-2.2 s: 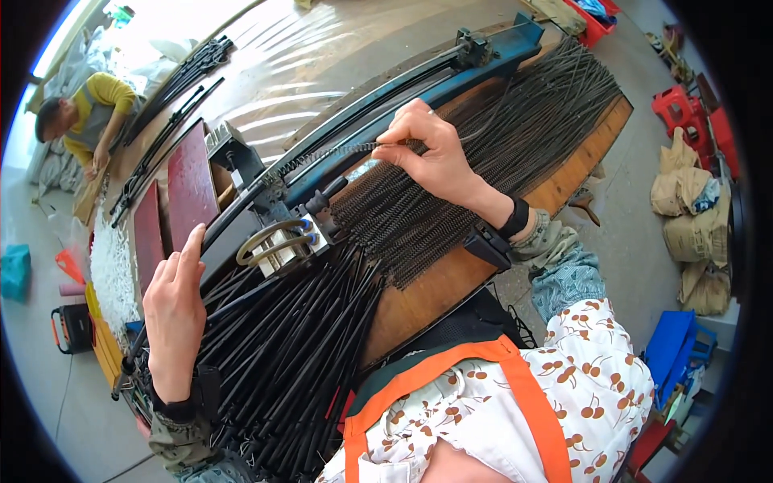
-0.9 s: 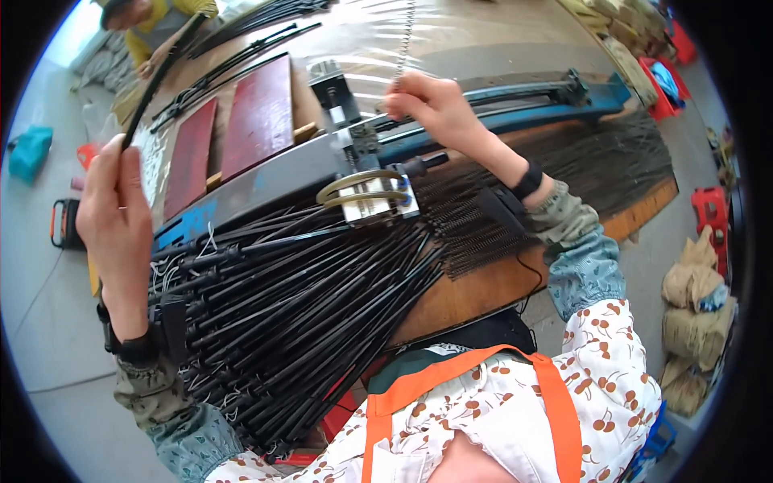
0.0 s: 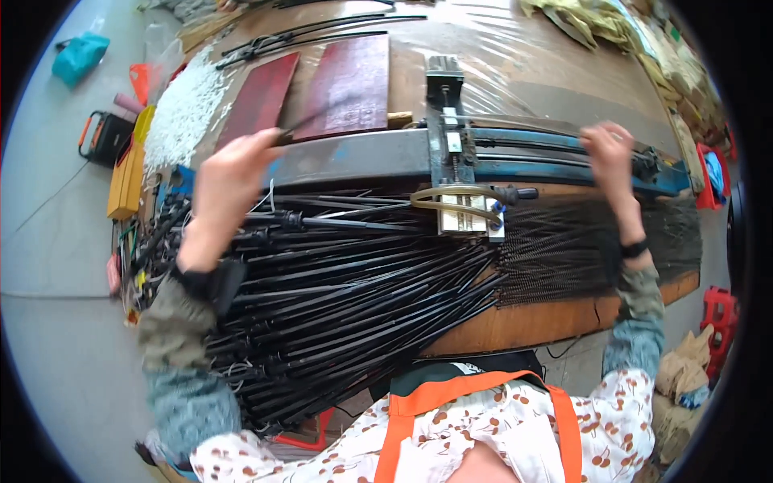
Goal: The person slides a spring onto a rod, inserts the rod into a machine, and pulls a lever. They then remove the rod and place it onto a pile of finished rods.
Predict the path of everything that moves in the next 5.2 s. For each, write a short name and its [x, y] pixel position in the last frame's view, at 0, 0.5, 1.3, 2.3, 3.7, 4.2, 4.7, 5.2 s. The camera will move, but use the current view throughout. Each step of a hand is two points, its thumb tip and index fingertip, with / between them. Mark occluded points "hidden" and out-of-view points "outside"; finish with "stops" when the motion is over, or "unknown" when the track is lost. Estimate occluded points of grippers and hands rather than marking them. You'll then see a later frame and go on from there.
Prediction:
black rod: [236, 163] [332, 141] [371, 133] hidden hidden hidden hidden hidden
black rod: hidden hidden hidden [372, 285] [538, 156] [526, 146] [463, 132] [250, 50]
long coil spring: [483, 97] [547, 136] [486, 137] hidden hidden hidden hidden hidden
long coil spring: hidden hidden hidden [583, 254] [645, 231] [638, 215] [639, 236] [544, 66]
left hand: [275, 150]/[276, 131] [421, 135]/[403, 136] [414, 134]/[397, 137] [405, 273]/[401, 274] [549, 177]/[578, 163] [542, 161]/[552, 156] [485, 146]/[514, 135] [294, 35]/[287, 20]
right hand: [591, 140]/[587, 134] [621, 151]/[621, 149] [548, 208]/[552, 185] [515, 261]/[529, 252] [614, 209]/[628, 185] [626, 196]/[635, 188] [586, 187]/[601, 170] [570, 153]/[565, 147]

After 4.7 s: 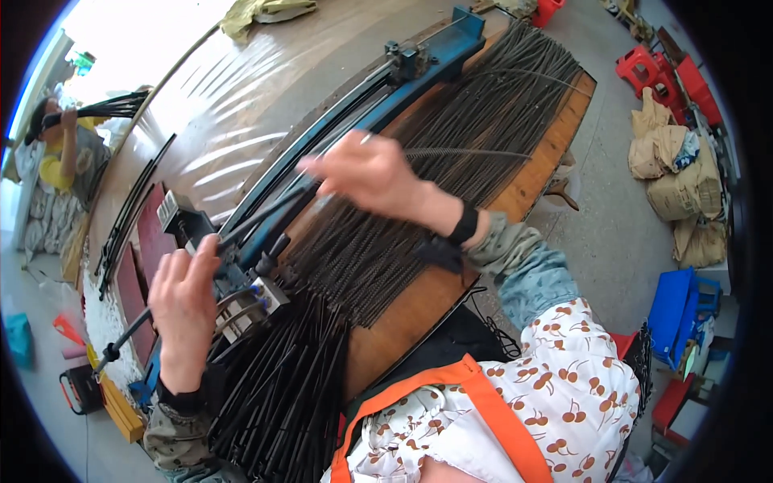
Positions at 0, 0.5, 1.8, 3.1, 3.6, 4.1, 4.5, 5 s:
black rod: [193, 266] [92, 308] [208, 256] [203, 276] [163, 284] [127, 215] stops
long coil spring: [423, 152] [220, 122] [320, 134] [233, 227] [186, 267] hidden hidden hidden
long coil spring: hidden hidden hidden hidden hidden [369, 202] [382, 236] [382, 206]
left hand: [207, 264]/[210, 238] [86, 318]/[78, 309] [194, 272]/[190, 281] [197, 276]/[196, 280] [168, 290]/[162, 288] [277, 324]/[276, 320] [272, 357]/[272, 328] [253, 371]/[252, 344]
right hand: [321, 180]/[302, 163] [300, 158]/[297, 154] [374, 78]/[374, 75] [309, 239]/[290, 227] [341, 265]/[328, 255] [350, 251]/[324, 259] [328, 301]/[316, 288] [316, 310]/[310, 292]

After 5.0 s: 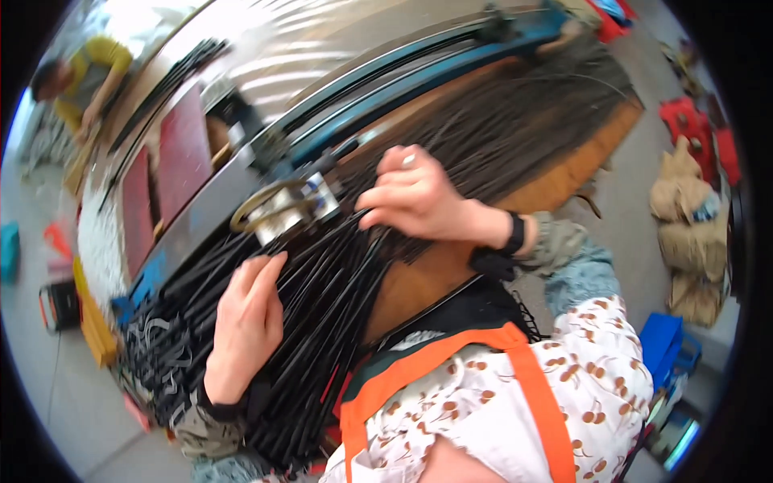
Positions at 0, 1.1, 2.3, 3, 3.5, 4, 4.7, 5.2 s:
black rod: [254, 284] [289, 108] [74, 223] [96, 291] [151, 242] [183, 217] [188, 206] [199, 188]
long coil spring: [483, 127] [477, 49] [246, 28] [122, 66] [373, 63] [380, 64] [268, 130] [263, 130]
left hand: [273, 291]/[282, 256] [298, 107]/[302, 95] [77, 221]/[67, 194] [104, 291]/[93, 274] [189, 200]/[187, 183] [236, 167]/[232, 171] [227, 173]/[220, 182] [233, 157]/[226, 163]
right hand: [367, 230]/[366, 208] [473, 51]/[477, 31] [394, 67]/[391, 60] [209, 172]/[211, 168] [449, 26]/[448, 24] [449, 31]/[451, 30] [379, 135]/[368, 114] [364, 161]/[349, 140]

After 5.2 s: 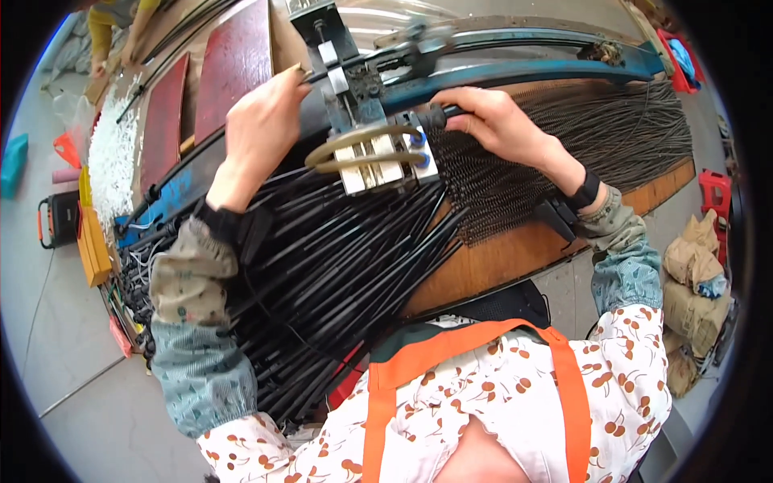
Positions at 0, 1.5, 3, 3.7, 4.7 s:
black rod: [254, 111] [191, 24] [191, 24] hidden hidden
black rod: hidden [336, 261] [250, 120] [277, 153] [101, 228]
long coil spring: hidden [592, 162] [528, 77] [586, 126] outside
left hand: [301, 84]/[291, 89] [353, 249]/[373, 213] [257, 125]/[283, 73] [246, 172]/[298, 102] [106, 229]/[98, 211]
right hand: [450, 130]/[441, 103] [471, 191]/[470, 180] [522, 84]/[529, 64] [488, 118]/[493, 76] [277, 80]/[285, 78]

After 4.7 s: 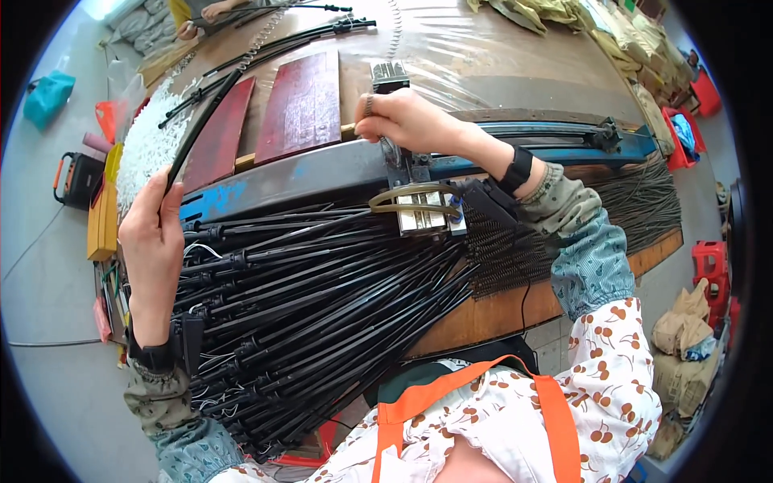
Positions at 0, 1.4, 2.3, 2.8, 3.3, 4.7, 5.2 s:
black rod: [169, 184] [295, 155] [323, 148] [347, 144] [276, 99] hidden hidden
black rod: hidden hidden hidden hidden [310, 252] [370, 283] [345, 287]
long coil spring: [396, 18] [501, 124] [419, 135] [423, 129] hidden hidden hidden
left hand: [173, 187]/[169, 168] [375, 141]/[363, 144] [368, 142]/[350, 148] [369, 138]/[358, 138] [351, 240]/[346, 237] [402, 285]/[421, 258] [435, 275]/[453, 258]
right hand: [361, 125]/[365, 126] [572, 126]/[572, 123] [508, 190]/[507, 167] [490, 195]/[499, 178] [486, 227]/[497, 222] [472, 274]/[474, 245] [503, 259]/[482, 236]

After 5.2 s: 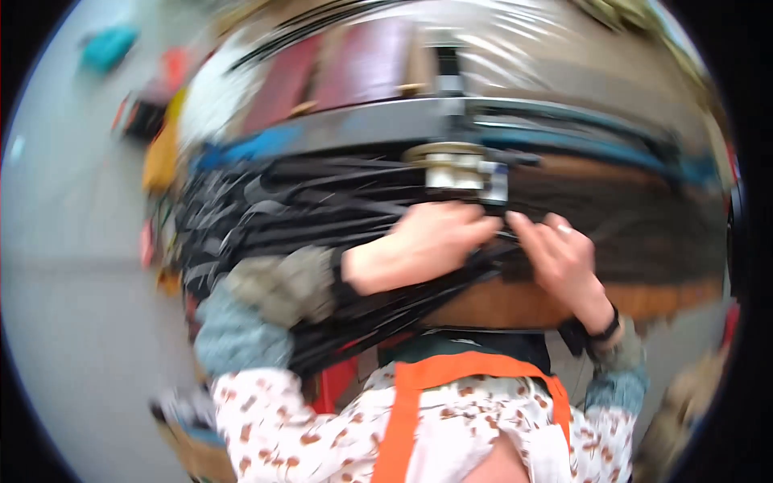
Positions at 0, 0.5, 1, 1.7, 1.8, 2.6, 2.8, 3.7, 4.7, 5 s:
black rod: [374, 235] [432, 188] [516, 114] [413, 100] [402, 105] [222, 62] [240, 54] [233, 139] [357, 113] [369, 104]
long coil spring: [604, 235] [637, 224] [660, 216] [609, 168] [606, 161] outside outside [461, 42] [560, 115] [506, 103]
left hand: [465, 243]/[486, 229] [496, 185]/[523, 170] [529, 133]/[554, 118] [436, 111]/[464, 85] [423, 117]/[449, 90] [231, 61]/[229, 49] [239, 63]/[238, 42] [256, 129]/[263, 106] [427, 108]/[409, 107] [415, 103]/[401, 103]
right hand: [537, 243]/[518, 212] [598, 186]/[616, 157] [596, 176]/[613, 145] [579, 141]/[570, 135] [566, 142]/[556, 141] [580, 125]/[581, 116] [491, 77]/[483, 81] [566, 100]/[562, 97] [630, 133]/[627, 120] [570, 161]/[566, 142]

